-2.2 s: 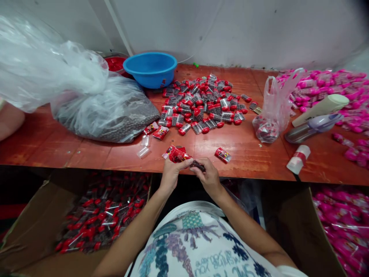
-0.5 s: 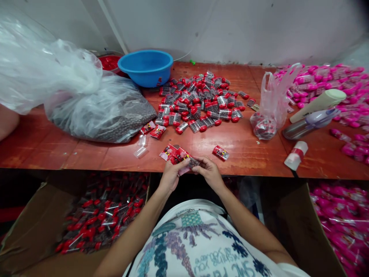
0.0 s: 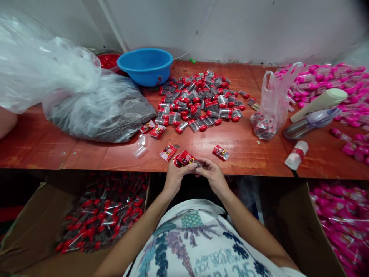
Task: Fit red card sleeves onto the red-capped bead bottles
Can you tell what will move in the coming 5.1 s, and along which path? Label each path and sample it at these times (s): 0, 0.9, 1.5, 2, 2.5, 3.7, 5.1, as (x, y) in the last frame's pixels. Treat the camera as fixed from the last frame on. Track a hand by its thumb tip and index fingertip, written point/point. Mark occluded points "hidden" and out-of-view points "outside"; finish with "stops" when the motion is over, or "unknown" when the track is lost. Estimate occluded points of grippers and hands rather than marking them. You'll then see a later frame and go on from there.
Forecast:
stack of red card sleeves: (179, 160) (180, 161) (179, 163) (179, 165) (180, 161) (169, 154) (174, 158)
red-capped bead bottle: (194, 162) (197, 163) (195, 164) (195, 165) (216, 150) (195, 151) (195, 151)
red card sleeve: (187, 158) (194, 160) (194, 163) (193, 164) (216, 150) (195, 151) (195, 151)
red-capped bead bottle: hidden hidden hidden hidden hidden (192, 138) (193, 156)
left hand: (196, 166)/(192, 161) (195, 166)/(193, 160) (193, 167)/(187, 155) (193, 168)/(186, 157) (187, 160)/(183, 153) (170, 146)/(169, 145) (180, 150)/(178, 149)
right hand: (195, 170)/(196, 160) (200, 170)/(201, 162) (200, 170)/(197, 161) (198, 170)/(197, 165) (213, 157)/(215, 149) (192, 142)/(191, 136) (191, 162)/(192, 153)

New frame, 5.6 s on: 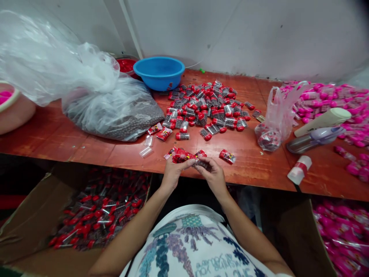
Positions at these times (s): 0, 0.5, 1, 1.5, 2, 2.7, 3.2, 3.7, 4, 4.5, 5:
stack of red card sleeves: (180, 157) (182, 158) (183, 160) (186, 164) (203, 163) (238, 191) (224, 191) (206, 169) (203, 160) (185, 156) (181, 154)
red-capped bead bottle: (201, 155) (201, 155) (201, 155) (205, 156) (209, 157) hidden hidden hidden hidden hidden hidden
red card sleeve: (201, 155) (201, 155) (201, 155) (205, 156) (209, 157) hidden hidden hidden hidden hidden hidden
red-capped bead bottle: (201, 162) (202, 164) (198, 163) (205, 161) (217, 162) hidden hidden hidden hidden hidden hidden
red card sleeve: (188, 156) (190, 157) (191, 158) (203, 158) (216, 162) hidden hidden hidden hidden hidden hidden
red-capped bead bottle: (205, 134) (205, 134) (205, 134) (205, 134) (205, 134) (205, 134) (205, 134) (205, 134) (205, 134) (205, 134) (205, 141)
left hand: (194, 160)/(190, 159) (195, 163)/(191, 159) (197, 165)/(195, 159) (195, 162)/(192, 158) (212, 166)/(211, 157) (242, 200)/(246, 193) (228, 194)/(228, 184) (211, 167)/(209, 165) (210, 161)/(206, 159) (192, 155)/(191, 152) (184, 153)/(182, 150)
right hand: (198, 167)/(198, 159) (198, 167)/(199, 160) (197, 172)/(201, 154) (208, 167)/(210, 158) (217, 171)/(216, 155) (247, 203)/(247, 198) unknown

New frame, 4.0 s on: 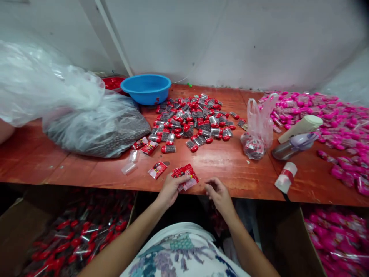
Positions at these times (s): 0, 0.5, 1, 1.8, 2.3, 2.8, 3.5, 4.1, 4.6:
stack of red card sleeves: (185, 176) (166, 174) (163, 171) (164, 174) stops
red-capped bead bottle: (191, 145) (191, 145) (191, 154) (189, 172) (190, 173) (190, 178) (190, 180) stops
left hand: (191, 177)/(188, 175) (173, 172)/(173, 168) (166, 170)/(164, 166) (171, 172)/(168, 169) (171, 173)/(168, 169) (176, 178)/(170, 170) (176, 178)/(170, 164) (177, 175)/(170, 166) (178, 178)/(171, 164)
right hand: (204, 188)/(203, 188) (181, 173)/(178, 173) (192, 151)/(185, 147) (183, 177)/(186, 169) (183, 179)/(187, 171) (182, 184)/(181, 173) (183, 184)/(182, 176) stops

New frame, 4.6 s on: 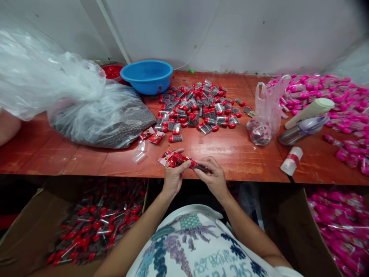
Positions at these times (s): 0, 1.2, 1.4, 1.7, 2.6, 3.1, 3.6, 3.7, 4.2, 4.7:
left hand: (190, 162)/(182, 150) (191, 160)/(183, 153) (192, 161)/(184, 153) (190, 157)/(184, 152) (193, 159)/(188, 155) (190, 159)/(186, 153) (191, 160)/(185, 154) (191, 160)/(185, 153) (189, 159)/(184, 156) (192, 159)/(187, 157)
right hand: (197, 170)/(194, 162) (198, 171)/(197, 164) (198, 171)/(196, 165) (201, 168)/(199, 160) (200, 168)/(200, 162) (203, 165)/(203, 159) (198, 169)/(199, 163) (198, 170)/(199, 164) stops

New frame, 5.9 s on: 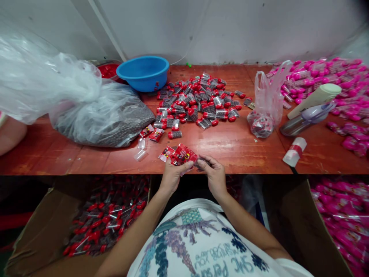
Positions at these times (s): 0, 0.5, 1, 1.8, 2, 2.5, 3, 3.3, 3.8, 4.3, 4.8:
stack of red card sleeves: (179, 157) (173, 160) (169, 163) (168, 164) (167, 163) (168, 162) (167, 162) (167, 160) (165, 163) stops
red-capped bead bottle: (199, 161) (196, 162) (193, 163) (190, 163) (188, 163) (188, 162) (193, 162) (187, 165) stops
red card sleeve: (187, 154) (185, 159) (181, 159) (178, 157) (177, 155) (179, 153) (188, 149) (175, 153) (172, 160) stops
left hand: (193, 163)/(187, 154) (185, 160)/(184, 156) (182, 164)/(180, 158) (182, 166)/(179, 159) (182, 166)/(178, 159) (184, 164)/(180, 158) (177, 160)/(175, 151) (180, 163)/(177, 154) (182, 166)/(174, 160) (180, 169)/(175, 156) (183, 168)/(179, 163)
right hand: (200, 162)/(199, 156) (196, 161)/(196, 156) (193, 163)/(192, 158) (189, 167)/(190, 160) (189, 166)/(189, 159) (190, 163)/(190, 157) (196, 160)/(195, 159) (191, 161)/(185, 163) (185, 172)/(181, 167) (186, 172)/(181, 170) (187, 170)/(182, 170)

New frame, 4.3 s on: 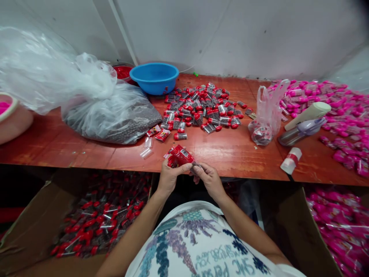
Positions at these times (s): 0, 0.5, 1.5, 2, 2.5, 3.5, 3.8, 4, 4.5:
left hand: (191, 165)/(185, 153) (194, 165)/(189, 160) (190, 161)/(185, 151) (189, 163)/(184, 161) (184, 163)/(179, 152) (192, 165)/(183, 152) (194, 165)/(188, 160) (189, 162)/(183, 163) (194, 163)/(188, 163)
right hand: (195, 168)/(190, 167) (197, 167)/(190, 167) (198, 163)/(192, 167) (195, 167)/(196, 154) (192, 171)/(191, 161) (195, 172)/(194, 162) (195, 168)/(197, 161) (194, 170)/(195, 159) (196, 172)/(195, 158)

